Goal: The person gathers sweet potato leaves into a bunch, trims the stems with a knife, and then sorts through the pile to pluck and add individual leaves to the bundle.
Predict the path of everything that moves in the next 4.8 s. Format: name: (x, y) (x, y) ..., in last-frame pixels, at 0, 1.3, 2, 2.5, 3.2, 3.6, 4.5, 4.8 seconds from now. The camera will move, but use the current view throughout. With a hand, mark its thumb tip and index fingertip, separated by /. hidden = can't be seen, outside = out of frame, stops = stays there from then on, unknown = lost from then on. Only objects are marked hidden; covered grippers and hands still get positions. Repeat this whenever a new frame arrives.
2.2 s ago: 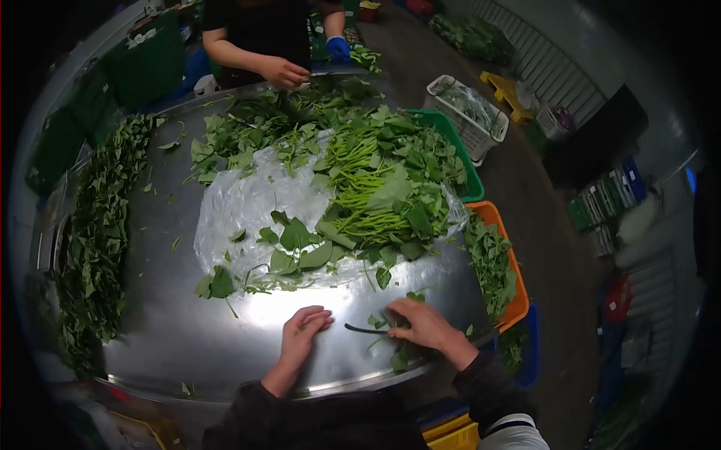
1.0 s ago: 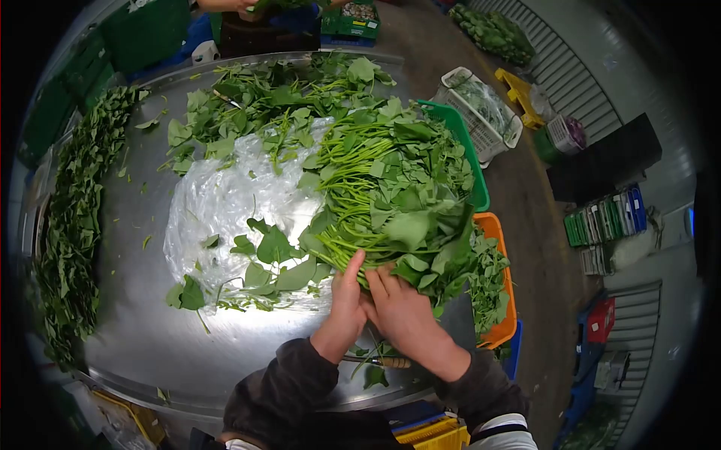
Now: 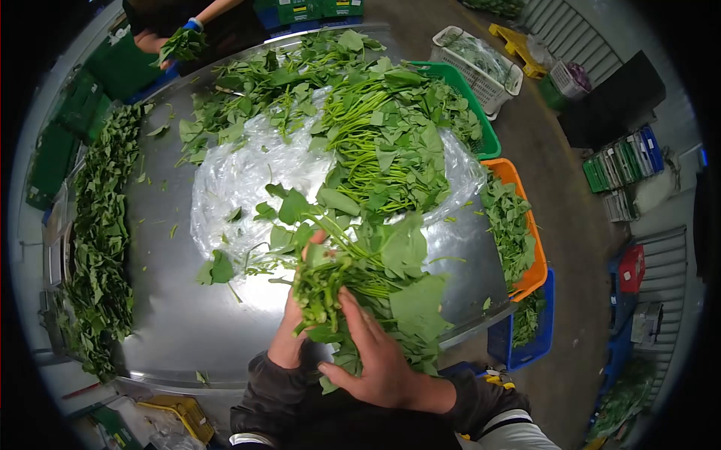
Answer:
curved knife with wooden handle: hidden (392, 304) (272, 312) (271, 305) (339, 303) (378, 299) stops
large bunch of sweet potato leaves: (360, 298) (228, 314) (221, 315) (221, 314) (220, 321) (220, 342) (198, 337) (204, 337)
left hand: (313, 265)/(323, 239) (268, 336)/(235, 280) (257, 316)/(239, 293) (258, 308)/(243, 294) (260, 320)/(250, 306) (283, 394)/(280, 372) (208, 351)/(209, 349) (214, 382)/(207, 372)
right hand: (326, 365)/(349, 295) (419, 321)/(417, 304) (276, 336)/(282, 327) (267, 320)/(277, 315) (350, 350)/(361, 339) (313, 339)/(311, 324) (281, 331)/(292, 319) (311, 332)/(315, 326)

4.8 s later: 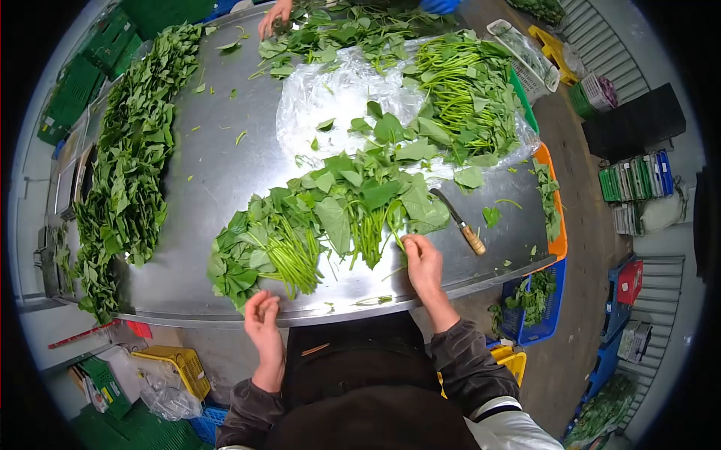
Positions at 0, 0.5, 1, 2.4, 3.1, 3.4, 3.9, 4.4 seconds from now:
small bundle of sweet potato sprigs: hidden (445, 212) (438, 219) (365, 239) (341, 217) (357, 215) (350, 190) (349, 206)
left hand: (274, 306)/(266, 294) (381, 250)/(381, 226) (445, 242)/(441, 237) (387, 246)/(394, 243) (373, 228)/(373, 219) (394, 230)/(383, 223) (365, 236)/(365, 224) (385, 236)/(378, 235)
right hand: (409, 241)/(409, 237) (457, 231)/(450, 227) (459, 256)/(453, 249) (427, 255)/(420, 251) (436, 223)/(432, 219) (418, 249)/(421, 238) (431, 225)/(404, 237) (408, 242)/(402, 241)

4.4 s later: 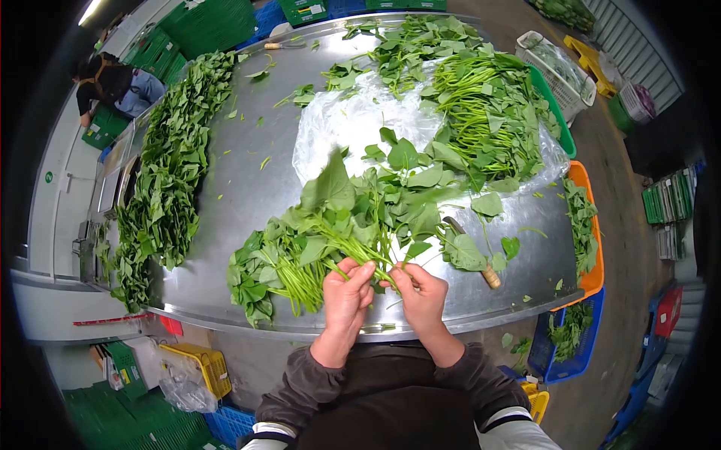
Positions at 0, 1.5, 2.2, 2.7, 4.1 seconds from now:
small bundle of sweet potato sprigs: (338, 234) (280, 252) (312, 251) (316, 257) (288, 271)
left hand: (371, 265)/(366, 264) (279, 256)/(294, 250) (370, 266)/(372, 257) (379, 282)/(374, 281) (321, 264)/(332, 263)
right hand: (395, 273)/(392, 271) (409, 266)/(409, 266) (390, 286)/(395, 278) (386, 274)/(390, 268) (380, 266)/(388, 263)

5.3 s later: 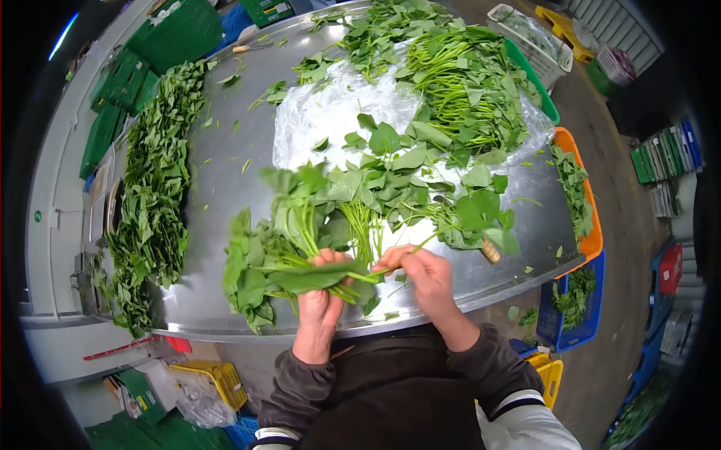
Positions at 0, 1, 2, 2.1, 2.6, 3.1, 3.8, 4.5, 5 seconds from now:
small bundle of sweet potato sprigs: (299, 253) (322, 233) (240, 242) (262, 245) (275, 253) (293, 248) (297, 256) (264, 248) (285, 244)
left hand: (313, 258)/(329, 258) (375, 249)/(369, 245) (240, 248)/(252, 240) (269, 248)/(279, 246) (305, 250)/(306, 258) (353, 257)/(337, 258) (341, 264)/(332, 259) (289, 262)/(284, 259) (292, 264)/(304, 262)
right hand: (406, 256)/(389, 265) (388, 267)/(390, 258) (450, 228)/(469, 201) (406, 253)/(416, 235) (382, 253)/(383, 247) (371, 275)/(373, 260) (363, 286)/(363, 266) (448, 225)/(437, 229) (407, 270)/(411, 265)

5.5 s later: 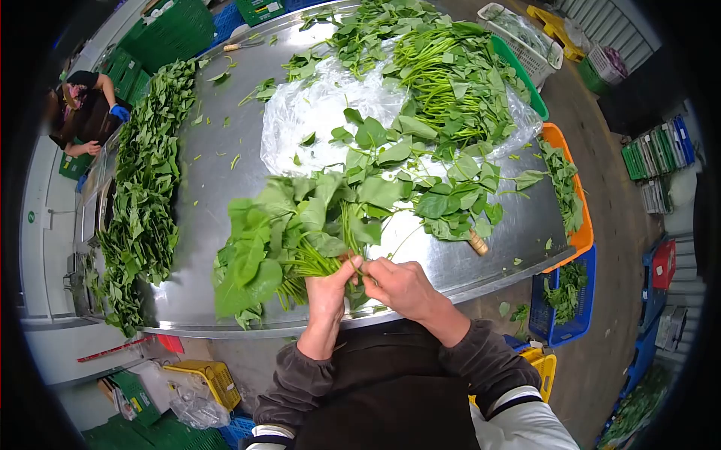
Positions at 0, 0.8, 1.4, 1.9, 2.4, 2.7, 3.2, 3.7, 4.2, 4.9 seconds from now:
small bundle of sweet potato sprigs: (291, 242) (240, 250) (249, 245) (285, 240) (248, 249) (242, 250) (251, 242) (289, 238) (293, 244) (233, 280)
left hand: (356, 258)/(347, 253) (270, 254)/(267, 250) (287, 260)/(282, 258) (330, 242)/(330, 242) (275, 249)/(278, 255) (272, 249)/(276, 257) (294, 249)/(292, 252) (358, 255)/(347, 251) (365, 259)/(343, 256) (264, 304)/(269, 292)
right hand: (369, 279)/(375, 274) (431, 210)/(417, 210) (375, 253)/(376, 248) (417, 227)/(417, 219) (417, 232)/(429, 217) (346, 255)/(361, 255) (379, 246)/(369, 250) (381, 265)/(362, 279) (383, 257)/(379, 258) (303, 302)/(294, 302)

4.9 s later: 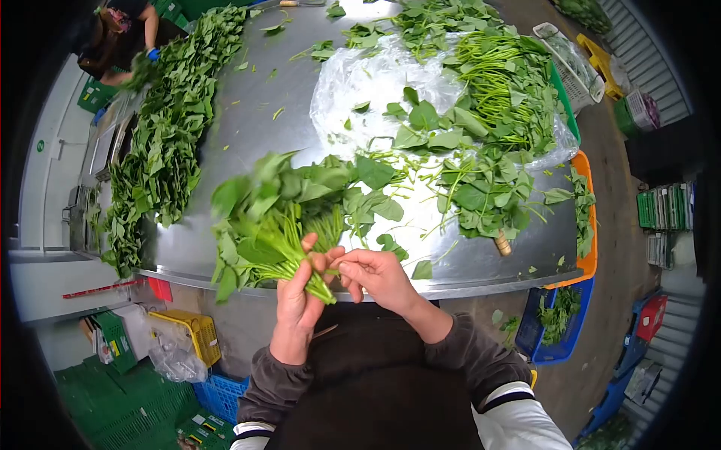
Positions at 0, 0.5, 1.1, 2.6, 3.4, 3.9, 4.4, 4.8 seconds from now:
small bundle of sweet potato sprigs: (276, 231) (210, 213) (251, 195) (201, 206) (241, 199) (260, 199) (235, 205) (245, 194)
left hand: (307, 261)/(312, 250) (213, 235)/(223, 228) (312, 239)/(300, 224) (225, 223)/(230, 228) (296, 219)/(284, 211) (301, 230)/(292, 221) (285, 229)/(274, 221) (293, 224)/(284, 215)
right hand: (346, 266)/(335, 265) (361, 258)/(367, 249) (364, 251)/(372, 240) (370, 225)/(375, 224) (328, 225)/(335, 216) (356, 207)/(350, 211) (396, 208)/(391, 206) (329, 234)/(326, 252)

